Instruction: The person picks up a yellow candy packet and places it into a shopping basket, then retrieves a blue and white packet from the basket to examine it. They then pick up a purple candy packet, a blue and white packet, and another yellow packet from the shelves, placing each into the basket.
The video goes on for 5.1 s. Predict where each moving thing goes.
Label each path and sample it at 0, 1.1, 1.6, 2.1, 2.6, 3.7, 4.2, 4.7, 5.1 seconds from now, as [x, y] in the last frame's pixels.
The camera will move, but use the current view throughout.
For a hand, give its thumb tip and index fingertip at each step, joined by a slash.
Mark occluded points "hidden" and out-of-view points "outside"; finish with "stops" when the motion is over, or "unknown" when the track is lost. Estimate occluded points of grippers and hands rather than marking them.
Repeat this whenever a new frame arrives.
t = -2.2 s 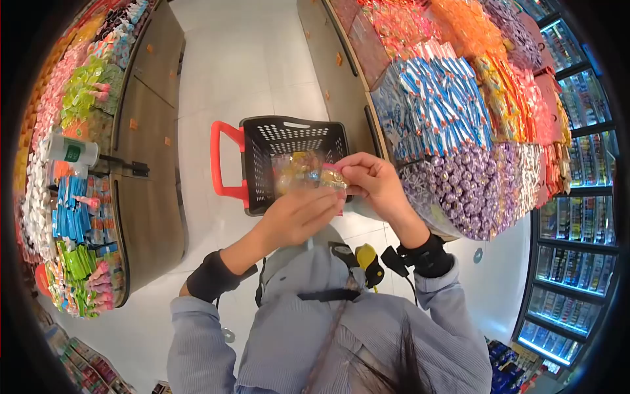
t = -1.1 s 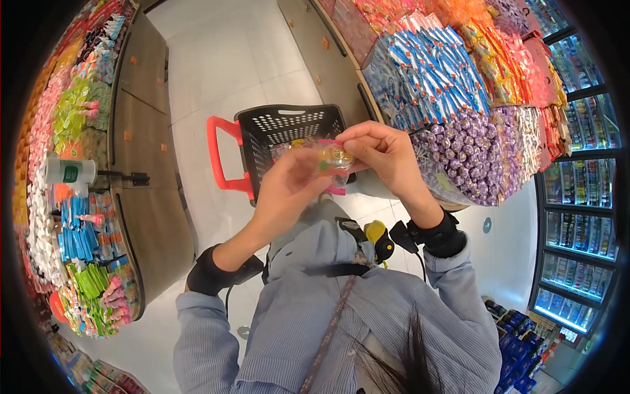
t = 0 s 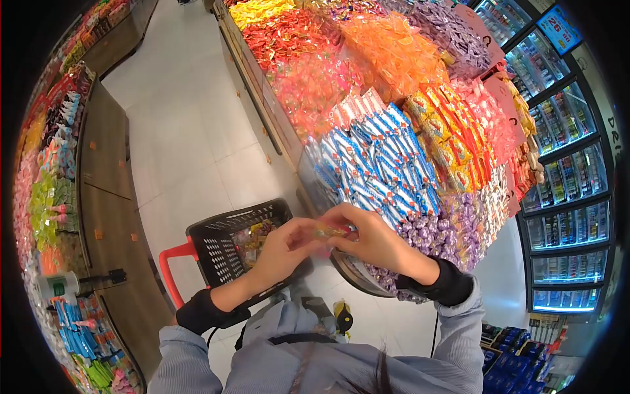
small clear candy packet with pink edges: [330, 233] [344, 64] hidden hidden hidden hidden hidden hidden hidden
left hand: [318, 243]/[319, 226] [301, 202]/[299, 191] [296, 223]/[294, 212] [218, 269]/[218, 262] [204, 294]/[204, 288] [233, 289]/[231, 288] [244, 285]/[242, 284] [255, 263]/[253, 263] [263, 254]/[261, 254]
right hand: [332, 241]/[328, 221] [344, 70]/[349, 60] [331, 74]/[335, 65] [224, 200]/[223, 186] [252, 274]/[252, 267] [271, 281]/[271, 278] [291, 279]/[290, 278] [285, 270]/[284, 270] [279, 258]/[278, 256]

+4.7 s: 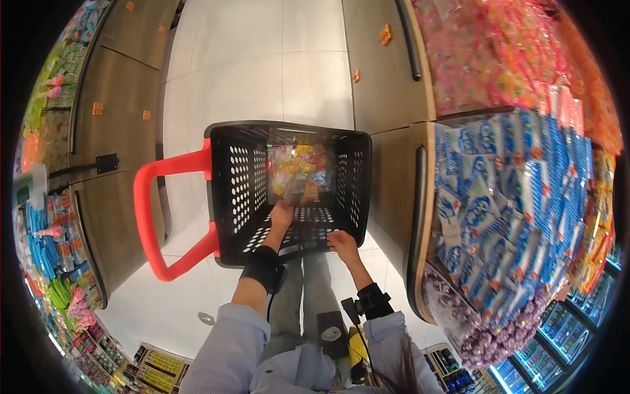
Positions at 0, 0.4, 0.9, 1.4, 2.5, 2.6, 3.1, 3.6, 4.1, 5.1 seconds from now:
yellow snack packet with red edges: [310, 192] [310, 192] [313, 190] [302, 192] outside outside outside outside [537, 384] hidden
left hand: [291, 206]/[287, 203] [300, 188]/[297, 186] [316, 186]/[314, 188] [301, 182]/[300, 187] outside outside outside outside [537, 381]/[537, 378] [601, 248]/[606, 241]
right hand: [330, 237]/[329, 235] [328, 214]/[327, 210] [327, 213]/[324, 207] [326, 229]/[324, 223] outside outside outside outside [535, 381]/[541, 371] unknown

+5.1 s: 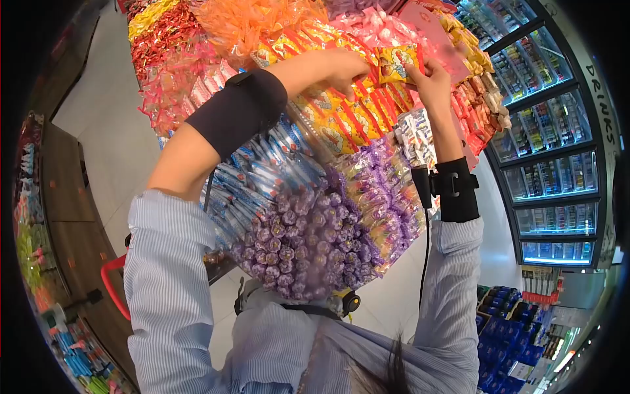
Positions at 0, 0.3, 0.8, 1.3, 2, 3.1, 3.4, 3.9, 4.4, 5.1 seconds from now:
yellow snack packet with red edges: [399, 64] [371, 65] [354, 80] hidden hidden hidden hidden hidden hidden hidden
left hand: [347, 93]/[354, 79] [334, 93]/[343, 82] [334, 90]/[341, 84] [338, 89]/[345, 84] [352, 99]/[359, 90] [353, 129]/[360, 124] [355, 132]/[358, 129] [336, 152]/[347, 129] [202, 250]/[181, 232] [154, 301]/[145, 297]
right hand: [408, 63]/[409, 62] [376, 67]/[381, 62] [349, 81]/[350, 75] [362, 69]/[356, 66] [377, 136]/[383, 127] [375, 115]/[376, 113] [388, 142]/[389, 134] [393, 219]/[392, 207] [366, 272]/[363, 259] [260, 316]/[253, 309]

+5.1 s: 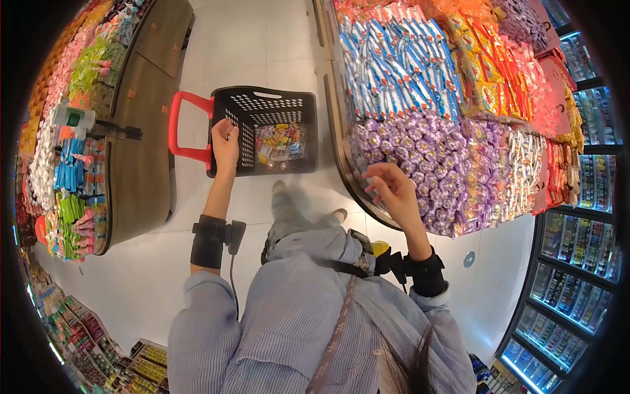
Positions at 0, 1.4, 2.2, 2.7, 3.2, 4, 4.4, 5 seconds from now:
left hand: [235, 128]/[226, 120] [213, 156]/[208, 153] [219, 153]/[214, 150] [222, 153]/[217, 150] [222, 155]/[217, 152] [193, 170]/[196, 171] [142, 175]/[145, 176] [126, 153]/[128, 153]
right hand: [375, 180]/[372, 170] [274, 148]/[274, 147] [289, 151]/[290, 150] [294, 149]/[293, 148] [292, 148]/[293, 147] [264, 120]/[261, 123] [234, 131]/[235, 133] [232, 143]/[233, 145]

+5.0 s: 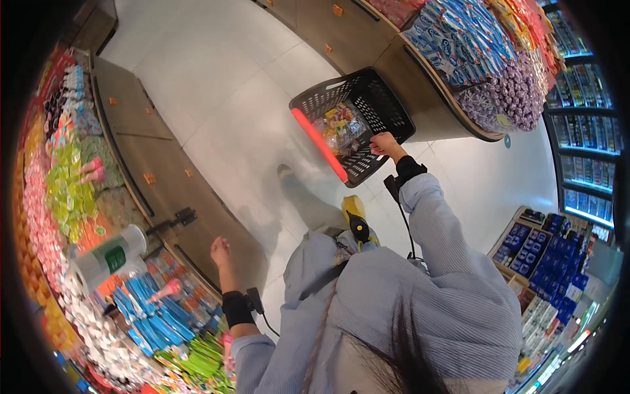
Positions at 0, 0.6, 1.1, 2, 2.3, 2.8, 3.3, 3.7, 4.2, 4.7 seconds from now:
left hand: [219, 238]/[220, 236] [183, 106]/[185, 106] outside [459, 9]/[464, 20] [451, 25]/[453, 35] [427, 47]/[428, 55] [401, 80]/[400, 85] [398, 98]/[396, 103] [394, 103]/[392, 107] [390, 107]/[388, 111]
right hand: [370, 140]/[371, 142] [373, 117]/[371, 120] [382, 75]/[378, 77] [478, 80]/[475, 81] [454, 85]/[451, 86] [423, 99]/[421, 99] [368, 129]/[366, 126] [343, 135]/[342, 134] [344, 132]/[342, 132] [337, 131]/[341, 135]

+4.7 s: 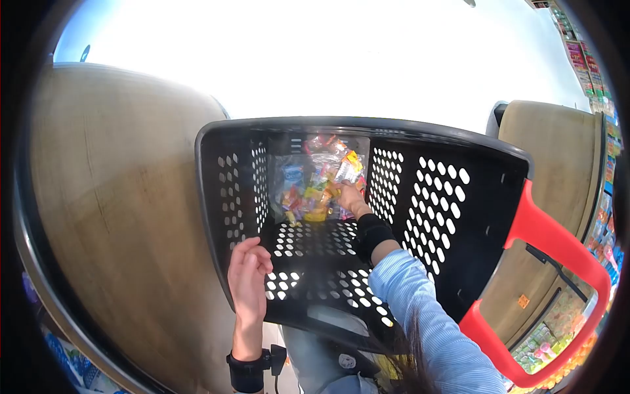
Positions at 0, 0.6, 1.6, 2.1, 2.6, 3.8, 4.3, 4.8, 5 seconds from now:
right hand: [338, 198]/[334, 186] [330, 178]/[327, 169] unknown

